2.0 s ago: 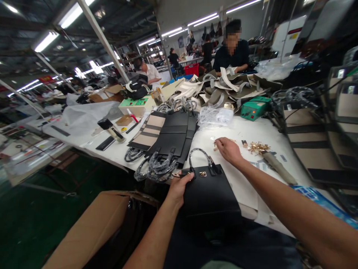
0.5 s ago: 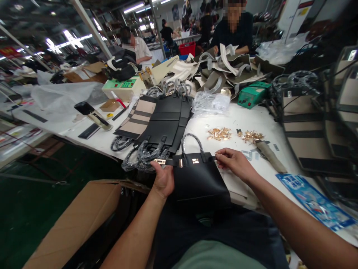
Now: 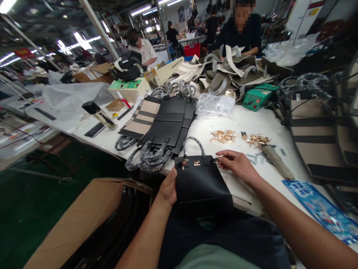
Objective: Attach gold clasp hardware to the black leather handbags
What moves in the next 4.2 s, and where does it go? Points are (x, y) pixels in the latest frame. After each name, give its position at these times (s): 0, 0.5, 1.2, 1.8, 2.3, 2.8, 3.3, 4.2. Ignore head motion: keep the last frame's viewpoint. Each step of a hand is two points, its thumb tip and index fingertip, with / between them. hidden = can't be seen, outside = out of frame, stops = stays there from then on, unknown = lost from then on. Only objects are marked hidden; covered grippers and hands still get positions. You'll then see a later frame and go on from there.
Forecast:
black leather handbag: (202, 183) (202, 189) (209, 196) (209, 196) (208, 198) (207, 200) (206, 201) (202, 204)
small gold strap loop: (216, 159) (215, 158) (219, 169) (222, 172) (220, 172) (218, 173) (216, 173) (212, 176)
left hand: (171, 168)/(185, 161) (179, 150)/(196, 159) (196, 172)/(204, 163) (200, 174)/(209, 169) (200, 178)/(211, 168) (200, 180)/(210, 168) (198, 181)/(210, 168) (181, 161)/(201, 166)
right hand: (218, 157)/(216, 156) (216, 157)/(214, 157) (220, 167)/(220, 171) (224, 175)/(224, 176) (222, 175)/(220, 174) (220, 174)/(218, 173) (219, 176)/(216, 175) (213, 178)/(217, 180)

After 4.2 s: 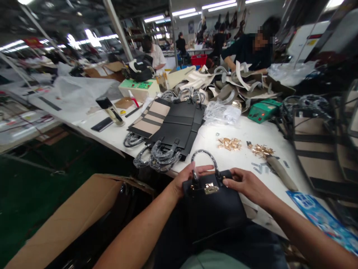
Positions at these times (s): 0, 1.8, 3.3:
black leather handbag: (178, 126) (180, 126) (212, 191)
left hand: (195, 162)/(212, 169) (176, 118)/(169, 113) (202, 168)/(193, 158)
right hand: (225, 181)/(227, 184) (224, 174)/(223, 173) (240, 160)/(236, 153)

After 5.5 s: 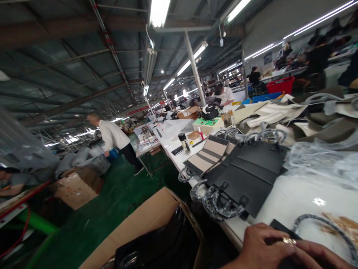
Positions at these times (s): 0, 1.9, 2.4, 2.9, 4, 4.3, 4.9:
black leather handbag: (299, 256) (312, 268) outside outside outside outside outside
left hand: (298, 250)/(292, 239) (293, 256)/(302, 252) (293, 243)/(291, 231) (297, 249)/(297, 239) (295, 257)/(295, 244) (302, 259)/(300, 246) (293, 231)/(299, 234)

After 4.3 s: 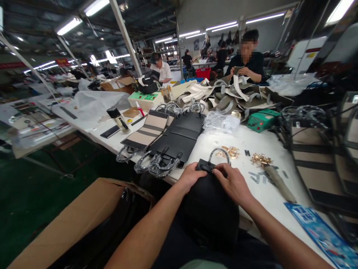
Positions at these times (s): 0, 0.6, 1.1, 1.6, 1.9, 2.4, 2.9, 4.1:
black leather handbag: (213, 200) (210, 193) (207, 191) (204, 188) (204, 188) (204, 187) (203, 188) (205, 191)
left hand: (208, 174)/(207, 168) (205, 162)/(207, 162) (199, 161)/(205, 163) stops
right hand: (215, 169)/(215, 170) (224, 157)/(225, 160) (218, 164)/(218, 165) (213, 170)/(216, 161) (212, 170)/(212, 166) (213, 166)/(211, 159) (211, 168)/(209, 164) (213, 170)/(208, 167)

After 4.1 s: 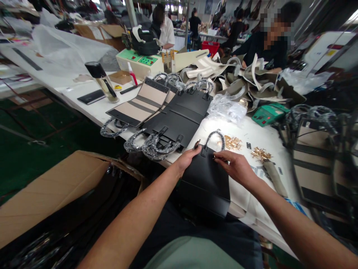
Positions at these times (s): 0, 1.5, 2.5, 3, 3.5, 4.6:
small gold strap loop: hidden hidden hidden (239, 145) (234, 152) (202, 154)
left hand: (202, 147)/(209, 153) (204, 149)/(207, 154) (203, 144)/(208, 151) (201, 145)/(200, 156) (200, 145)/(202, 155) (195, 146)/(200, 159)
right hand: (217, 160)/(212, 156) (214, 161)/(210, 159) (214, 159)/(211, 156) (239, 146)/(237, 148) (235, 153)/(235, 154) (203, 154)/(203, 151)

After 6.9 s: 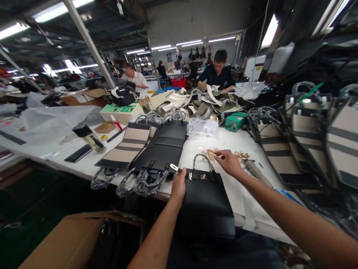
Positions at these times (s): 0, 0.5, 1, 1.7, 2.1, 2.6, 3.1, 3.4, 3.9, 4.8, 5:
small gold strap loop: hidden (222, 154) (219, 162) (206, 167) (213, 166) (204, 171) (220, 179) (218, 179) stops
left hand: (186, 168)/(190, 175) (189, 170)/(193, 175) (185, 165)/(195, 173) (190, 173)/(192, 176) stops
right hand: (215, 158)/(213, 156) (224, 159)/(220, 154) (219, 164)/(219, 161) (207, 168)/(206, 166) (214, 169)/(215, 164) (207, 173)/(206, 173) (220, 179)/(221, 178) (218, 178)/(221, 180) (215, 177)/(220, 181) (218, 180)/(217, 180) (218, 180)/(216, 181)

